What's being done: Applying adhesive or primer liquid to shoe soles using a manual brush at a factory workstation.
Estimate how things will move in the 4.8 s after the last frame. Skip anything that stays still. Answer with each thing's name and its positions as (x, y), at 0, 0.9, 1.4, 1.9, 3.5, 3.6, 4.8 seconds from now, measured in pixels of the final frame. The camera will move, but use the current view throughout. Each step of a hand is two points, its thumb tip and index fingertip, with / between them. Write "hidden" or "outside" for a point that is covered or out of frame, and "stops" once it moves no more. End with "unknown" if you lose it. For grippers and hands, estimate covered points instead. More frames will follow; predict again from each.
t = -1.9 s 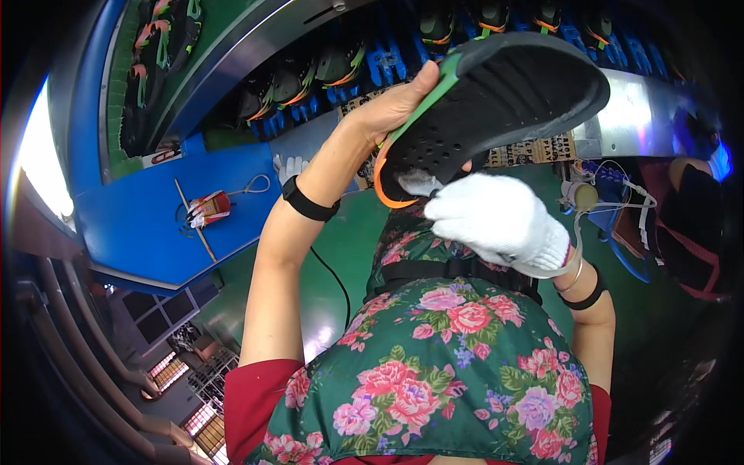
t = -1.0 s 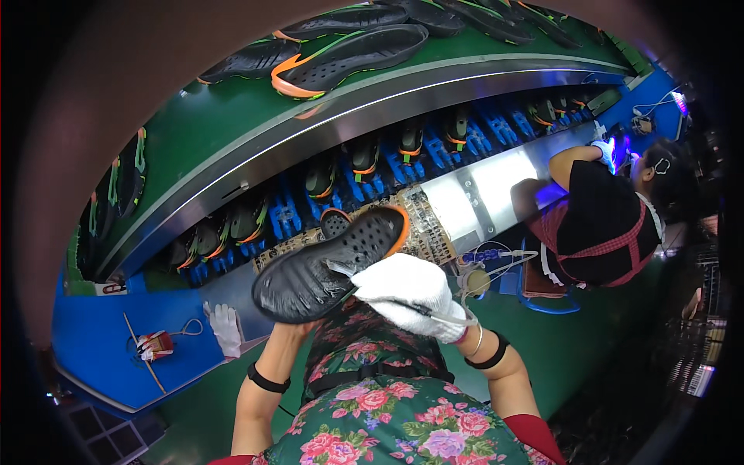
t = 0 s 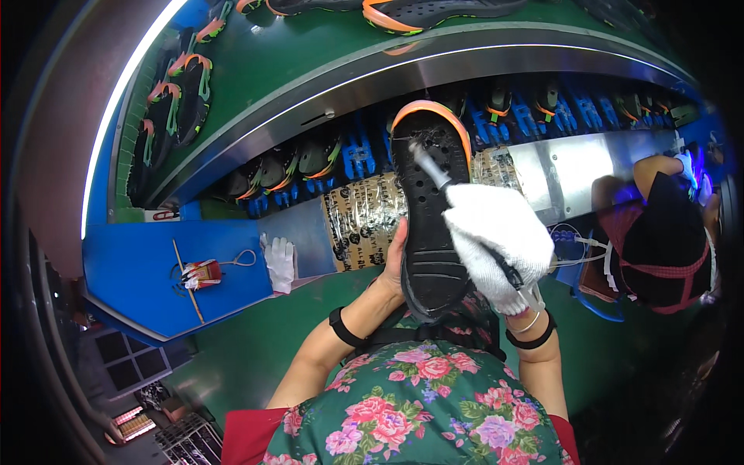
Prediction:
glue brush with feed tube: (451, 192) (412, 231) (430, 224) (412, 276) (434, 280) (447, 257) (446, 236)
black sole with orange-green trim: (431, 209) (400, 165) (383, 157) (379, 163) (437, 167) (432, 170) hidden
left hand: (393, 213)/(445, 208) (367, 178)/(442, 160) (350, 168)/(430, 141) (332, 170)/(415, 130) (387, 161)/(441, 163) (391, 170)/(440, 171) (282, 72)/(295, 54)
right hand: (456, 228)/(451, 213) (425, 258)/(418, 247) (432, 254)/(428, 245) (425, 290)/(421, 282) (437, 289)/(436, 283) (444, 267)/(443, 260) (439, 240)/(436, 225)

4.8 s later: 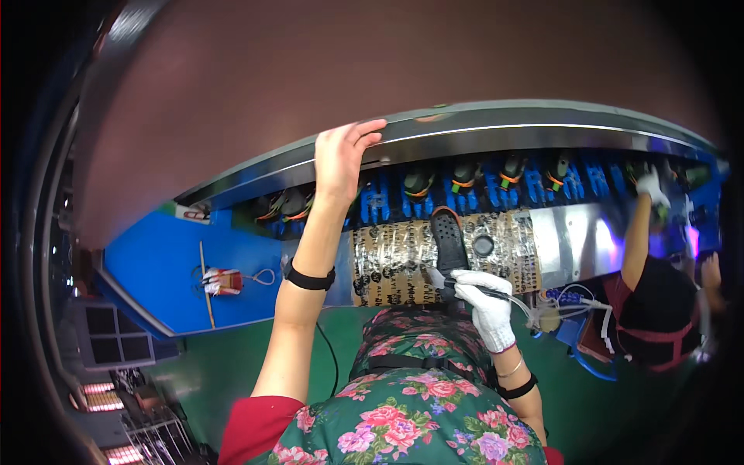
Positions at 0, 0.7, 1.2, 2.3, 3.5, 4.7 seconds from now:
glue brush with feed tube: (467, 288) (488, 298) (499, 300) (505, 297) (487, 274) (487, 260)
black sole with orange-green trim: hidden hidden (562, 102) (545, 68) (284, 166) (442, 280)
left hand: (349, 114)/(359, 97) (574, 94)/(532, 33) (561, 123)/(581, 76) (527, 62)/(551, 41) (232, 221)/(226, 221) (391, 258)/(469, 271)
right hand: (460, 291)/(460, 278) (484, 299)/(484, 289) (493, 300)/(495, 290) (501, 297)/(503, 288) (493, 274)/(492, 262) (487, 270)/(485, 250)

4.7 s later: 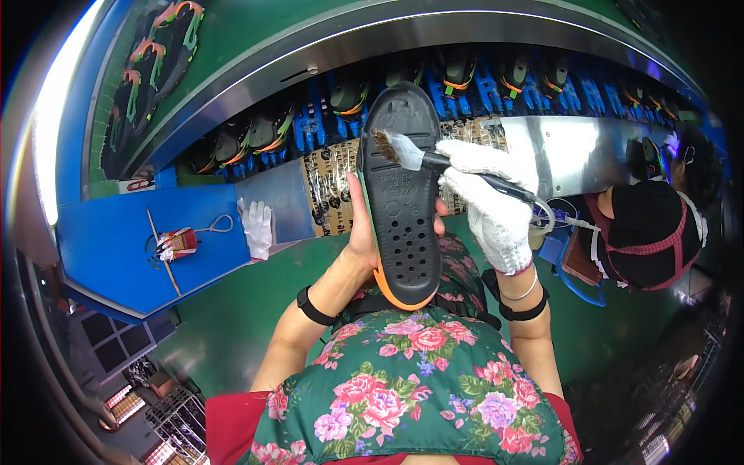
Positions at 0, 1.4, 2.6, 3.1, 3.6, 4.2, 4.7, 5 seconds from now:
glue brush with feed tube: (451, 165) (433, 175) (404, 224) (417, 222) (412, 234) (416, 239) (413, 242) (403, 248)
black sole with orange-green trim: (401, 195) (407, 188) (382, 157) (370, 142) (358, 125) (349, 116) (350, 106) (363, 111)
left hand: (339, 177)/(433, 182) (355, 186)/(422, 166) (324, 161)/(431, 183) (308, 147)/(417, 160) (288, 144)/(399, 135) (274, 145)/(395, 131) (271, 135)/(394, 124) (276, 132)/(400, 123)
right hand: (452, 177)/(447, 153) (431, 238)/(418, 202) (407, 258)/(394, 243) (414, 263)/(402, 249) (416, 267)/(407, 258) (421, 270)/(417, 260) (417, 271)/(409, 264) (404, 277)/(392, 269)

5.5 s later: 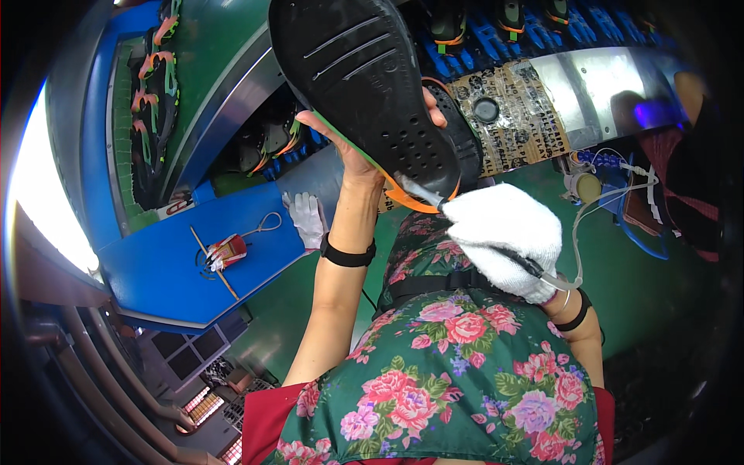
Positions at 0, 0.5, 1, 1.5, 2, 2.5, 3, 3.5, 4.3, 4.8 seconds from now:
glue brush with feed tube: (456, 212) (455, 207) (437, 231) (493, 169) (487, 192) (485, 115) (474, 126) (444, 174) (451, 181) (438, 207)
black sole with orange-green trim: (370, 91) (400, 99) (457, 115) (424, 130) (435, 151) (444, 135) (434, 125) (424, 115) (379, 94) (373, 90)
left hand: (281, 128)/(408, 84) (293, 106)/(432, 71) (367, 86)/(462, 106) (396, 119)/(440, 119) (380, 155)/(425, 144) (401, 151)/(470, 137) unknown
right hand: (458, 242)/(456, 235) (458, 243)/(446, 235) (449, 256)/(432, 252) (490, 180)/(485, 166) (487, 221)/(477, 211) (498, 172)/(477, 157) (474, 195)/(454, 178) (457, 211)/(438, 198) (456, 217)/(447, 208) (444, 240)/(420, 235)

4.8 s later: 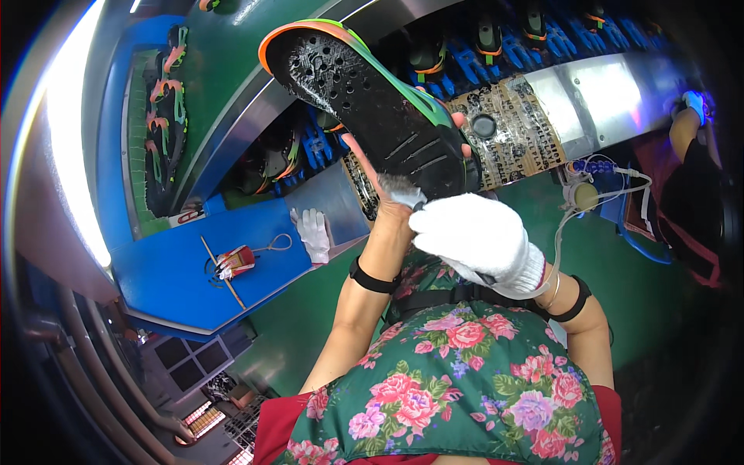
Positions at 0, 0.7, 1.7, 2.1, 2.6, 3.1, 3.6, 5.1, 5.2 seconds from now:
glue brush with feed tube: (432, 214) (429, 229) (442, 234) (431, 146) (450, 167) (481, 175) (497, 178) (464, 151) (451, 155)
black sole with orange-green trim: (374, 110) (382, 106) (421, 104) (403, 141) (220, 85) hidden hidden hidden hidden
black sole with orange-green trim: hidden hidden hidden hidden hidden hidden hidden (407, 207) (424, 201)
left hand: (333, 135)/(423, 94) (327, 131)/(421, 93) (349, 112)/(429, 98) (362, 164)/(421, 149) (192, 112)/(227, 58) (218, 40)/(201, 65) (252, 36)/(194, 56) (340, 129)/(368, 132) (371, 143)/(412, 139)
right hand: (439, 245)/(416, 238) (441, 260)/(426, 251) (441, 248)/(439, 240) (443, 167)/(427, 156) (448, 175)/(443, 163) (475, 178)/(473, 165) (490, 180)/(487, 166) (468, 167)/(458, 143) (448, 164)/(438, 138)

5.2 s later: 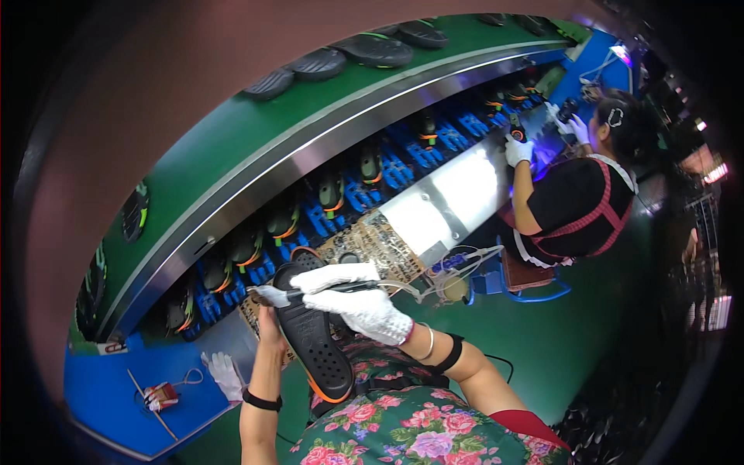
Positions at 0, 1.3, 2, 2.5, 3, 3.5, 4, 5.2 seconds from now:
glue brush with feed tube: (314, 293) (290, 271) (293, 293) (301, 332) (309, 317) (308, 335) (316, 334) (332, 343)
black sole with orange-green trim: (310, 334) (308, 295) (294, 296) (282, 291) (269, 283) (254, 279) (246, 277) (249, 271)
left hand: (259, 292)/(291, 284) (262, 315)/(308, 279) (264, 308)/(310, 284) (251, 306)/(309, 280) (232, 301)/(303, 273) (221, 303)/(287, 277) (227, 298)/(275, 272) (222, 288)/(283, 269)
right hand: (313, 300)/(303, 283) (310, 308)/(291, 298) (310, 327)/(288, 317) (318, 344)/(301, 341) (319, 346)/(305, 342) (324, 350)/(309, 345) (328, 352)/(319, 347) (338, 355)/(333, 348)

